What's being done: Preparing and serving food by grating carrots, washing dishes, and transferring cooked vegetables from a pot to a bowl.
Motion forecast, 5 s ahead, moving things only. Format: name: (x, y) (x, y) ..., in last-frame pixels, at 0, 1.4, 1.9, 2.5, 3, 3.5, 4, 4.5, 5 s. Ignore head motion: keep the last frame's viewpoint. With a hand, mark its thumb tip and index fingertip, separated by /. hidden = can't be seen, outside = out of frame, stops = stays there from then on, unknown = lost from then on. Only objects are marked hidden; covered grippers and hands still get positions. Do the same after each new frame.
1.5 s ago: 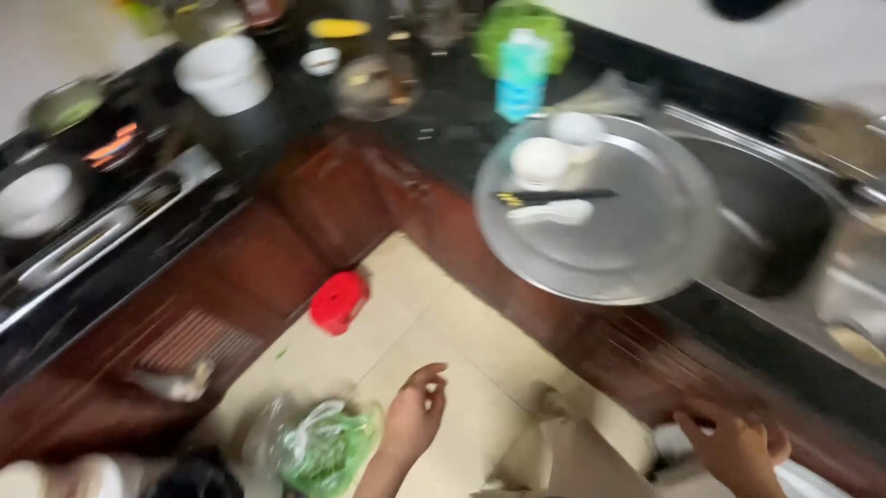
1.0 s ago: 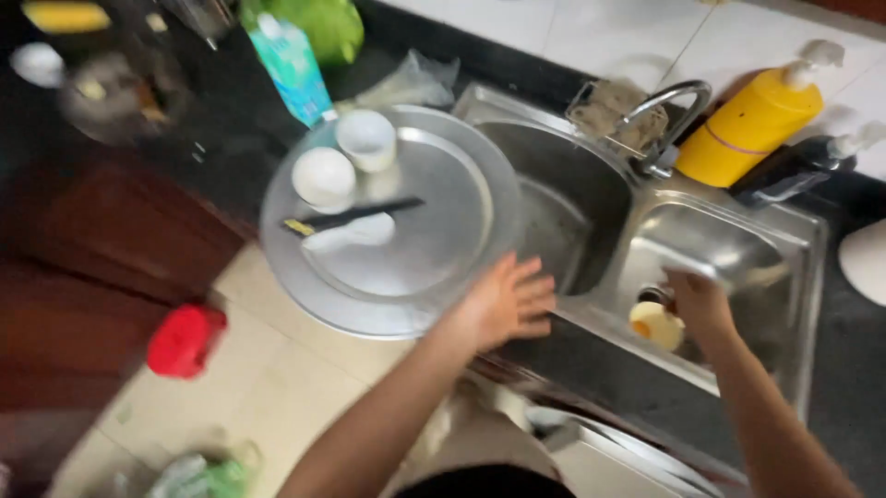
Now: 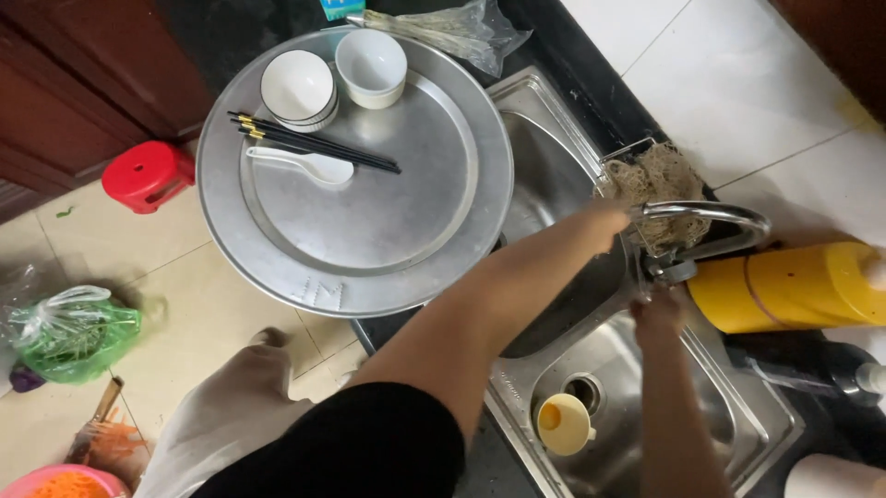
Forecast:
right hand: (641, 287)/(659, 277) (640, 276)/(637, 241) unknown

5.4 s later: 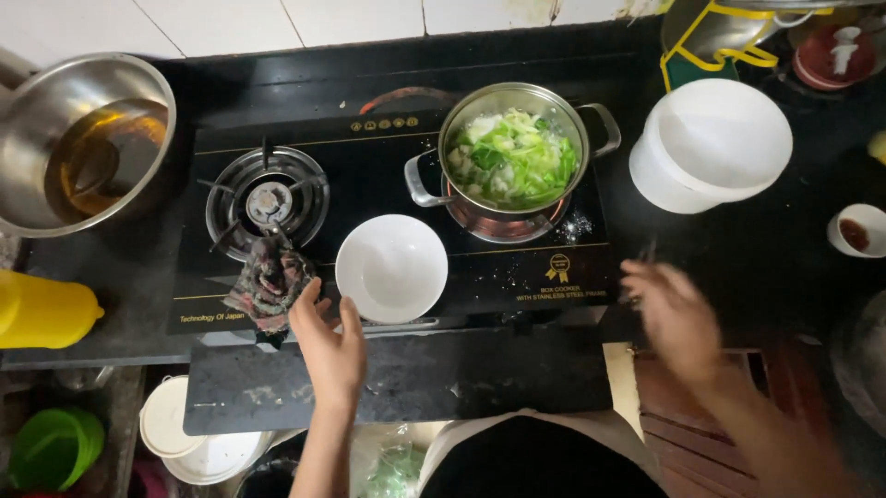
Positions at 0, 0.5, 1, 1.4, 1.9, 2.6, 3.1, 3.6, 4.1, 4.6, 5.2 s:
pair of wooden chopsticks: (642, 274) (568, 154) (532, 156) (550, 109) (573, 102) (580, 123) (563, 117) (610, 135) (591, 157) (564, 160) (596, 165)
left hand: (347, 304)/(320, 283) (390, 203)/(384, 184) (423, 184)/(410, 170) (416, 182)/(410, 173) (417, 182)/(415, 181) (417, 181)/(416, 185) (416, 189)/(398, 175) (523, 340)/(519, 363) (534, 331)/(515, 342) (429, 348)/(427, 339) (379, 323)/(377, 294)
right hand: (648, 294)/(629, 277) (576, 138)/(596, 103) (533, 162)/(518, 166) (543, 101)/(545, 93) (561, 109)/(552, 122) (580, 100)/(544, 110) (555, 99)/(549, 92) (606, 114)/(584, 98) (603, 123)/(585, 123) (579, 133)/(567, 160) (627, 145)/(616, 130)

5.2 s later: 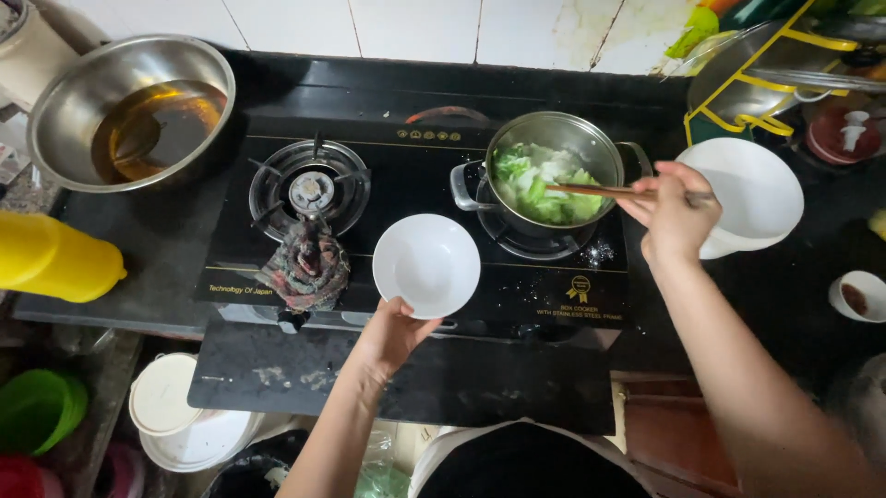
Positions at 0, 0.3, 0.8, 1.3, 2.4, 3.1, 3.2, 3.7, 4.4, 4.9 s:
pair of wooden chopsticks: (630, 194) (649, 195) (676, 174) (672, 185) (615, 220) (595, 169) (608, 169) (584, 164) (648, 182) (667, 149)
white ceramic serving bowl: (426, 266) (449, 270) (490, 203) (513, 198) (484, 207) (417, 243) (415, 245) (421, 256) (465, 228) (517, 173)
cooked green cabbage leaves: (545, 184) (546, 181) (570, 166) (506, 203) (476, 217) (419, 250) (415, 251) (422, 263) (460, 235) (530, 166)
left hand: (415, 309)/(410, 285) (416, 312)/(421, 274) (455, 213)/(463, 206) (469, 213)/(475, 207) (447, 233)/(455, 221) (381, 266)/(393, 263) (379, 269)/(392, 265) (384, 279)/(397, 276) (429, 242)/(436, 240) (479, 188)/(482, 181)
right hand: (665, 177)/(657, 162) (709, 189)/(708, 178) (745, 171)/(745, 158) (703, 132)/(689, 121) (655, 215)/(648, 222) (630, 145)/(619, 147) (626, 144)/(611, 148) (596, 154)/(585, 153) (692, 172)/(694, 162) (712, 108)/(710, 125)

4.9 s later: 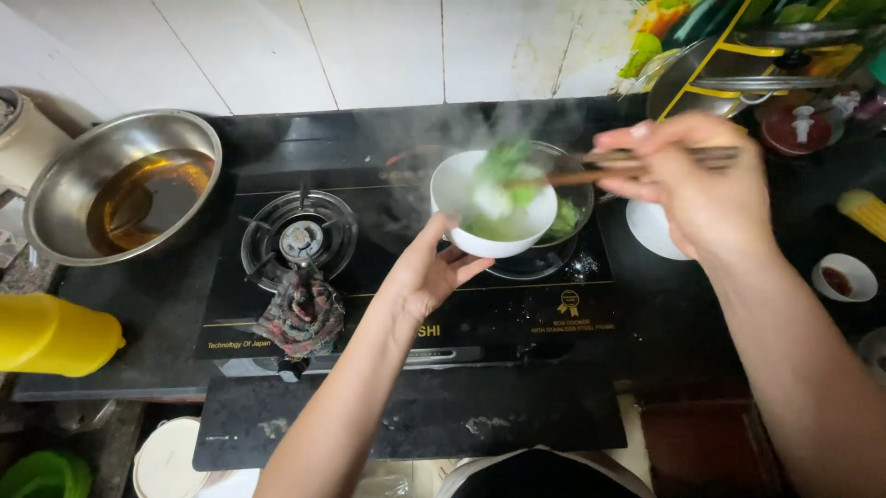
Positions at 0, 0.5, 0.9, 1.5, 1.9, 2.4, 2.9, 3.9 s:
pair of wooden chopsticks: (620, 169) (624, 162) (543, 183) (559, 182) (594, 201) (613, 212) (637, 209) (634, 171)
white ceramic serving bowl: (493, 203) (434, 243) (403, 265) (402, 275) (398, 280) (427, 273) (457, 255) (428, 238)
cooked green cabbage leaves: (501, 198) (432, 247) (408, 267) (409, 276) (407, 284) (433, 277) (460, 260) (429, 241)
left hand: (459, 222)/(463, 215) (405, 270)/(412, 255) (368, 290)/(381, 282) (372, 312)/(378, 285) (365, 315)/(373, 293) (386, 296)/(408, 289) (420, 273)/(432, 270) (396, 271)/(405, 249)
right hand: (653, 129)/(653, 145) (631, 136)/(629, 135) (547, 162)/(543, 155) (564, 157)/(557, 159) (599, 179)/(579, 184) (627, 200)/(606, 193) (657, 196)/(643, 203) (651, 146)/(643, 151)

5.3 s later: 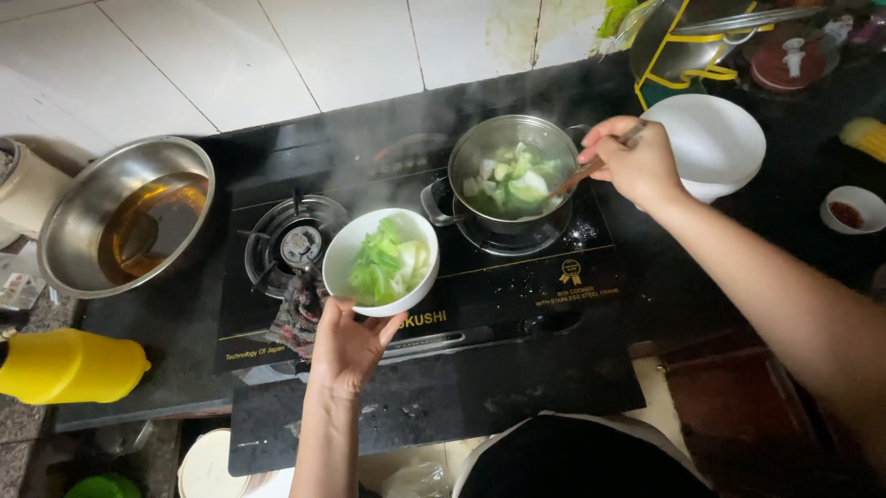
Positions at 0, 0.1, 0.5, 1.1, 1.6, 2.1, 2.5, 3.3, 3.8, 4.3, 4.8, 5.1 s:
pair of wooden chopsticks: (595, 162) (603, 165) (619, 142) (566, 163) (609, 131) (557, 179) (574, 178) (618, 112) (526, 199) (550, 152) (550, 143) (590, 142)
white ceramic serving bowl: (381, 261) (387, 260) (423, 236) (442, 207) (411, 250) (397, 274) (410, 272) (439, 241) (438, 239) (391, 254) (390, 268) (397, 263)
cooked green cabbage leaves: (386, 266) (394, 262) (426, 236) (441, 210) (419, 253) (406, 277) (419, 276) (441, 245) (439, 245) (394, 259) (392, 272) (400, 266)
left hand: (347, 294)/(368, 283) (353, 291)/(373, 280) (386, 262)/(400, 254) (411, 238)/(420, 227) (367, 272)/(404, 249) (330, 286)/(393, 263) (326, 291)/(413, 263) (370, 255)/(428, 232) (369, 261)/(426, 233) (323, 276)/(388, 246) (315, 287)/(384, 259) (331, 289)/(386, 254)
right hand: (599, 146)/(579, 144) (613, 148)/(596, 145) (645, 124)/(630, 122) (573, 144)/(571, 155) (621, 108)/(620, 118) (571, 154)/(562, 158) (584, 159)/(572, 158) (659, 83)/(669, 85) (538, 178)/(530, 189) (540, 133)/(539, 120) (556, 125)/(543, 121) (590, 116)/(579, 117)

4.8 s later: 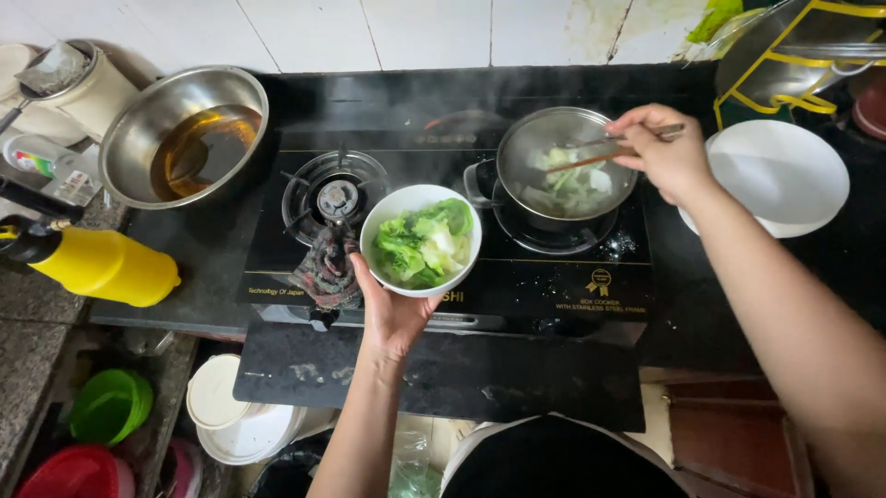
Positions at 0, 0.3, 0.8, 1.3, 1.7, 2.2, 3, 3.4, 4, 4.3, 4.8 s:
pair of wooden chopsticks: (612, 147) (656, 154) (686, 132) (618, 177) (651, 176) (696, 150) (664, 166) (660, 167) (582, 193) (647, 140) (594, 175)
white ceramic serving bowl: (421, 241) (429, 237) (453, 232) (461, 236) (453, 241) (465, 239) (458, 241) (457, 243) (474, 243) (465, 247) (449, 254)
cooked green cabbage leaves: (422, 245) (431, 241) (453, 236) (462, 240) (455, 245) (466, 243) (460, 245) (461, 248) (476, 249) (467, 253) (451, 259)
left hand: (346, 244)/(417, 230) (360, 249)/(420, 226) (387, 235)/(447, 222) (393, 230)/(456, 229) (390, 244)/(448, 230) (402, 240)/(456, 229) (396, 243)/(451, 230) (396, 246)/(453, 232) (415, 244)/(464, 235) (405, 250)/(457, 240) (386, 251)/(446, 245)
right hand: (623, 128)/(611, 122) (664, 126)/(651, 125) (715, 93)/(703, 84) (632, 150)/(615, 141) (677, 153)/(666, 150) (731, 131)/(720, 117) (678, 135)/(662, 132) (682, 136)/(663, 126) (611, 151)/(593, 140) (671, 110)/(653, 99) (619, 151)/(604, 144)

